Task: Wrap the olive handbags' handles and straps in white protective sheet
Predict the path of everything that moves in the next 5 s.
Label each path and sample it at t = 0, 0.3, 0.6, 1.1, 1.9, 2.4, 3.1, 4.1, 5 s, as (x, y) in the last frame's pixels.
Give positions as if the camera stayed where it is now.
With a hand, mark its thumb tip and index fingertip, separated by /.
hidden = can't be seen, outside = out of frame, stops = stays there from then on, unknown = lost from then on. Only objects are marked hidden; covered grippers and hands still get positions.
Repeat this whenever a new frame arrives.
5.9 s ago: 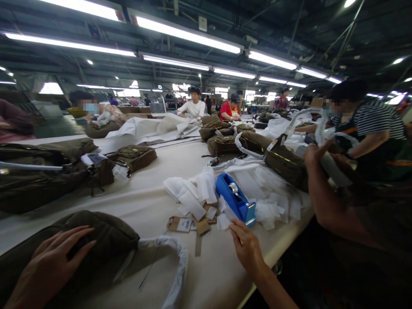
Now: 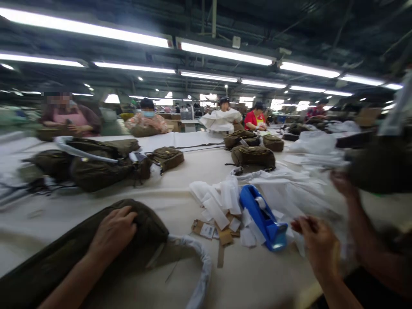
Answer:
olive handbag with wrapped straps: (97, 253) (55, 280) (54, 283) (57, 279) (50, 284) (55, 280) (55, 280) (39, 290) (51, 279)
small white protective sheet piece: (290, 231) (188, 232) (158, 217) (148, 215) (134, 217) (125, 227) (120, 230) (123, 230) (127, 229)
left hand: (134, 223)/(138, 222) (131, 216)/(138, 215) (134, 219)/(140, 217) (134, 223)/(142, 218) (121, 219)/(127, 208) (129, 218)/(123, 230) (121, 222)/(119, 227) (116, 244)/(124, 241) (129, 228)/(132, 238)
right hand: (297, 218)/(299, 219) (194, 233)/(196, 232) (165, 217)/(165, 222) (156, 215)/(157, 218) (143, 217)/(140, 218) (131, 229)/(128, 222) (128, 224)/(128, 229) (126, 227)/(129, 234) (131, 229)/(133, 232)

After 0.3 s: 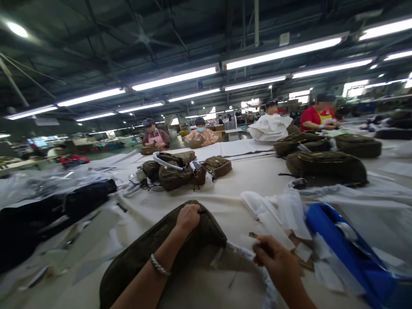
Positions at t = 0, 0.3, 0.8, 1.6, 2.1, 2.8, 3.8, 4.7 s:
small white protective sheet piece: (248, 242) (220, 220) (211, 217) (200, 215) (195, 223) (192, 224) (193, 225) (196, 225)
left hand: (198, 215)/(202, 214) (200, 218)/(204, 216) (200, 220)/(205, 218) (192, 215)/(195, 207) (196, 215)/(194, 225) (192, 218)/(191, 222) (191, 235)/(195, 234) (197, 224)/(199, 233)
right hand: (255, 246)/(256, 245) (225, 222)/(225, 226) (217, 218)/(217, 221) (207, 218)/(205, 218) (200, 225)/(197, 219) (196, 220)/(197, 225) (194, 223)/(197, 229) (198, 225)/(200, 228)

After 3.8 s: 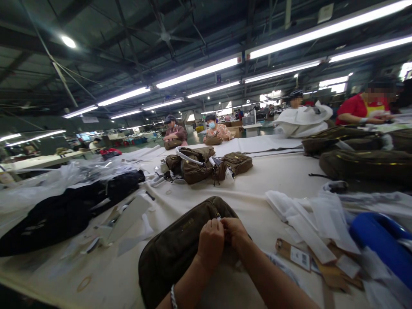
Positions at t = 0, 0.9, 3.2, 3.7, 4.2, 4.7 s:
olive handbag with wrapped straps: (185, 240) (188, 236) (190, 250) (184, 247) (187, 249) (187, 253)
small white protective sheet piece: (219, 220) (221, 220) (224, 224) (220, 223) (222, 226) (225, 233)
left hand: (218, 229)/(221, 229) (222, 220)/(224, 228) (222, 228)/(223, 232) (219, 234)/(223, 233) (220, 232)/(225, 231) (225, 235)/(224, 240)
right hand: (219, 218)/(222, 224) (223, 220)/(226, 224) (314, 268)/(315, 281) (221, 223)/(227, 231) (223, 224)/(228, 233) (226, 233)/(228, 234)

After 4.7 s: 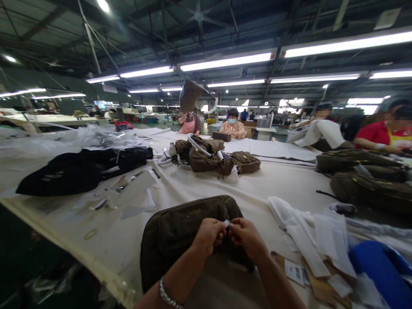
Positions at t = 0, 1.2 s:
small white protective sheet piece: (227, 224) (227, 234)
left hand: (226, 226)/(225, 230) (227, 238)/(227, 243)
right hand: (228, 224)/(229, 225) (230, 236)/(229, 233)

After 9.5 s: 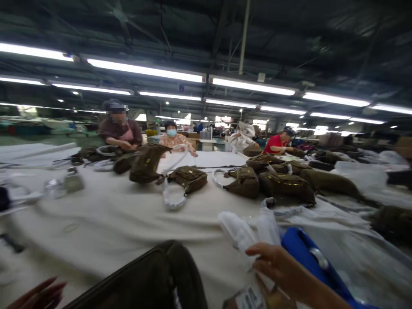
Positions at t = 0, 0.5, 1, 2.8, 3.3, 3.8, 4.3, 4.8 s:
olive handbag with wrapped straps: (145, 283) (145, 283) outside outside outside outside outside outside
right hand: (256, 259)/(249, 248) outside outside unknown

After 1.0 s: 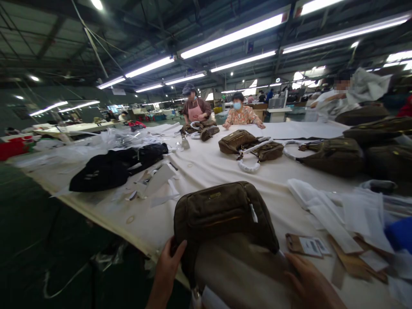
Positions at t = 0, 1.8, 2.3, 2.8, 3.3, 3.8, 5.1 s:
olive handbag with wrapped straps: (220, 215) (234, 205) (231, 210) (231, 210) (231, 210) (232, 208) (231, 205)

